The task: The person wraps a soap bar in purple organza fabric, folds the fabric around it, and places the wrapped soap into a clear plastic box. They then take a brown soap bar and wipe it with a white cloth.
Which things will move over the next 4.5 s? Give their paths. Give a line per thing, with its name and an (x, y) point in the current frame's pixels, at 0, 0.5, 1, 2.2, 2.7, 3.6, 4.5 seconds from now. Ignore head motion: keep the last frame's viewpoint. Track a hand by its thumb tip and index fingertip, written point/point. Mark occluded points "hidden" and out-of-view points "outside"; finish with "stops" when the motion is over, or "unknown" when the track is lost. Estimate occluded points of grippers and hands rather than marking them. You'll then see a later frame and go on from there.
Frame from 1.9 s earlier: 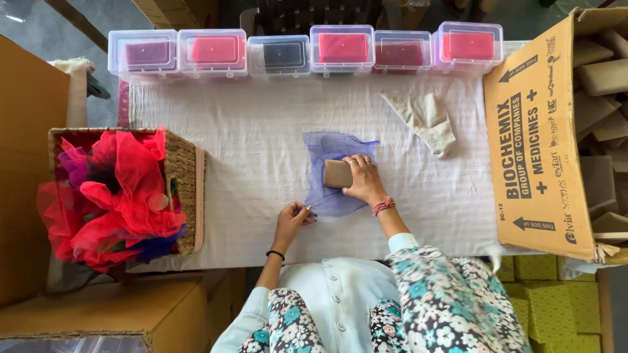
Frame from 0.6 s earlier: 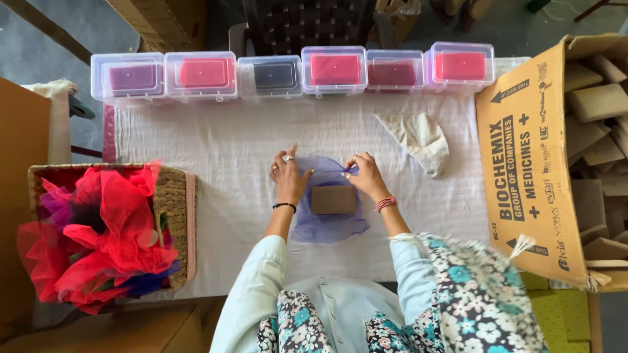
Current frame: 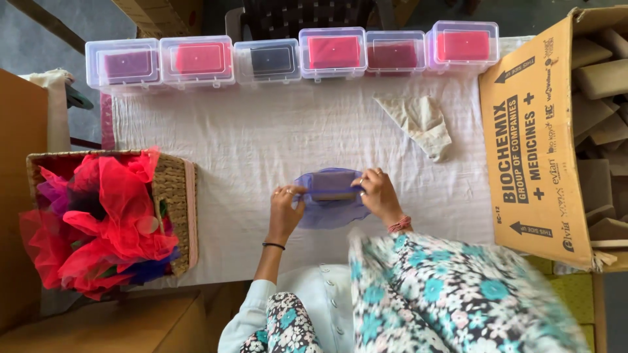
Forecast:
left hand: (302, 199)/(303, 190) (324, 209)/(325, 195) (331, 231)/(333, 225) (323, 230)/(323, 224) (321, 232)/(325, 227) (329, 215)/(328, 212) (328, 212)/(328, 206)
right hand: (365, 189)/(355, 185) (339, 209)/(340, 182) (338, 202)/(327, 182) (340, 201)/(334, 184) (340, 200)/(336, 191) (340, 201)/(338, 190) (360, 219)/(355, 211)

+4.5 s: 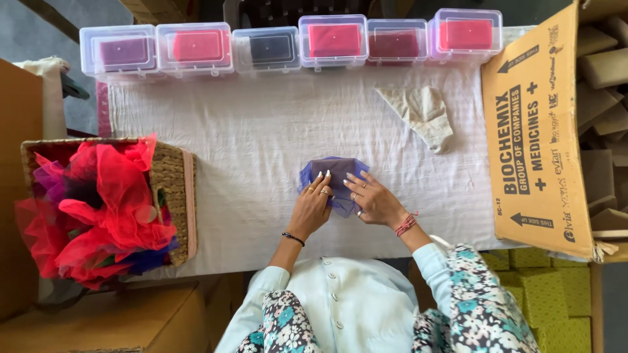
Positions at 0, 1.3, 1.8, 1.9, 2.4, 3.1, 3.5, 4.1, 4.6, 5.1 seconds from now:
purple organza fabric: (333, 182) (331, 168) (331, 186) (330, 186) (326, 187) (327, 187) (326, 188) (329, 190) (332, 185) (333, 186)
left hand: (328, 200)/(329, 194) (311, 163)/(306, 161) (324, 213)/(319, 205) (326, 212)/(321, 207) (322, 206)/(314, 198) (316, 213)/(318, 208) (329, 216)/(323, 212) (316, 189)/(324, 157) (311, 188)/(323, 157) (310, 189)/(322, 157)
right hand: (361, 208)/(355, 199) (353, 159)/(355, 157) (356, 202)/(361, 206) (349, 191)/(352, 185) (333, 194)/(333, 172) (338, 188)/(335, 168) (336, 188)/(335, 156) (340, 190)/(335, 156) (363, 183)/(353, 156) (353, 167)/(354, 146)

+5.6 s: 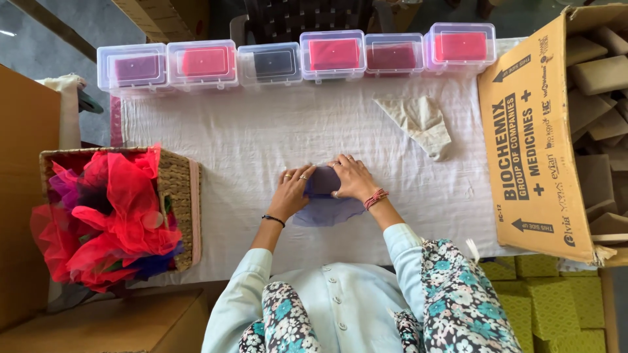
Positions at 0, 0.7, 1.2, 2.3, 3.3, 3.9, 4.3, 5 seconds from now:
brown soap bar: (324, 180) (329, 181) (330, 189) (336, 208) (337, 205) (336, 203) (336, 188) (320, 208)
purple organza fabric: (326, 195) (325, 198) (324, 204) (336, 209) (337, 204) (338, 202) (333, 184) (321, 208)
left hand: (303, 195)/(313, 167) (326, 235)/(332, 227) (322, 235)/(327, 227) (326, 231)/(328, 226) (325, 198)/(324, 197) (323, 194)/(321, 193) (287, 185)/(287, 181) (308, 182)/(317, 182)
right hand: (334, 196)/(330, 166) (332, 196)/(328, 164) (330, 196)/(326, 174) (336, 236)/(332, 217) (351, 199)/(353, 198) (337, 221)/(329, 203) (342, 192)/(345, 177) (330, 214)/(324, 200)

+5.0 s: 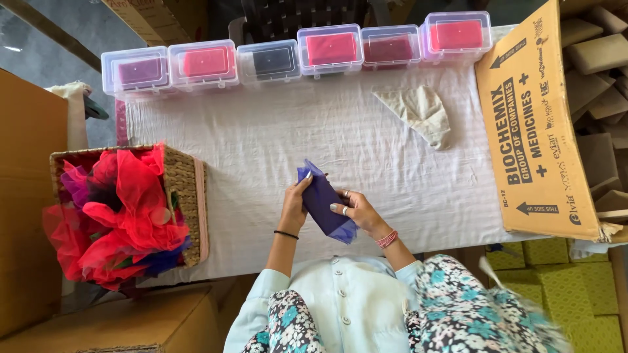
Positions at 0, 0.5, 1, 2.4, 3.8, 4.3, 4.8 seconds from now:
brown soap bar: (323, 203) (326, 198) (330, 191) (333, 188) stops
purple organza fabric: (324, 203) (324, 196) (330, 190) (335, 187) (331, 187) stops
left hand: (309, 178)/(318, 177) (335, 190)/(307, 182) (306, 183)/(318, 177) (325, 203)/(325, 182) stops
right hand: (332, 207)/(326, 195) (336, 206)/(338, 187) (339, 202)/(327, 189) (341, 199)/(332, 185) (354, 187)/(361, 170) (350, 186)/(345, 183) (346, 188)/(342, 184)

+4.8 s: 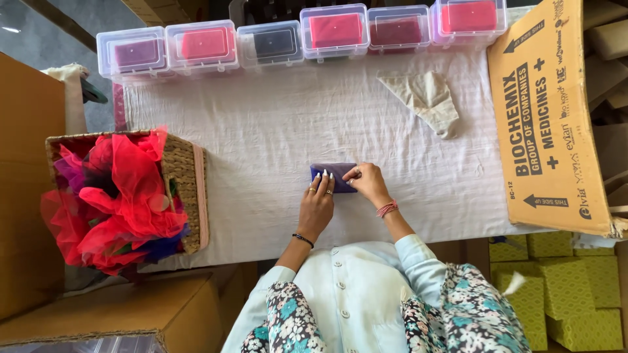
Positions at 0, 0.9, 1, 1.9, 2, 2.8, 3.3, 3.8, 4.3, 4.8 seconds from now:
brown soap bar: (333, 177) (334, 177) (333, 177) (334, 172) (333, 173) (336, 169) (332, 177) (332, 174) (333, 174) (332, 148)
purple organza fabric: (333, 177) (339, 177) (337, 178) (334, 172) (333, 173) (336, 169) (332, 177) (332, 174) (333, 174) (332, 148)
left hand: (329, 194)/(330, 176) (344, 193)/(332, 175) (349, 194)/(336, 172) (341, 195)/(335, 173) (338, 198)/(334, 177) (323, 171)/(326, 157) (324, 173)/(323, 164) (327, 186)/(312, 156) (319, 191)/(323, 159) (319, 170)/(316, 138)
right hand: (350, 180)/(345, 177) (362, 190)/(360, 169) (362, 186)/(361, 176) (349, 182)/(350, 173) (349, 193)/(349, 174) (346, 166)/(345, 158) (344, 168)/(342, 164) (360, 171)/(361, 154) (347, 190)/(347, 159) (346, 150)/(345, 133)

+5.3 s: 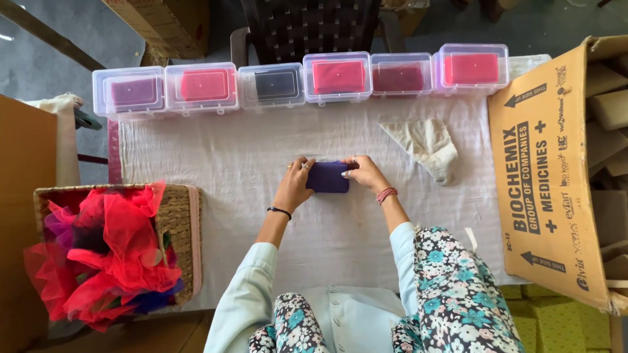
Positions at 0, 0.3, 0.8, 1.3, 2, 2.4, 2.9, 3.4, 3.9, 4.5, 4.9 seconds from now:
empty clear plastic box: hidden hidden hidden hidden hidden hidden hidden outside outside (358, 246) (349, 235)
left hand: (310, 192)/(313, 160) (308, 189)/(313, 157) (309, 193)/(315, 161) (309, 193)/(314, 162) (310, 193)/(312, 163) (311, 217)/(276, 186) (271, 296)/(234, 283) outside outside (307, 262)/(341, 241) (311, 247)/(345, 219)
right hand: (344, 175)/(339, 164) (343, 173)/(341, 159) (339, 175)/(333, 161) (343, 176)/(340, 166) (340, 171)/(349, 163) (357, 174)/(362, 164) (355, 216)/(355, 200) (349, 217)/(349, 202) (360, 215)/(362, 200) (392, 222)/(378, 207) (407, 171)/(414, 155)

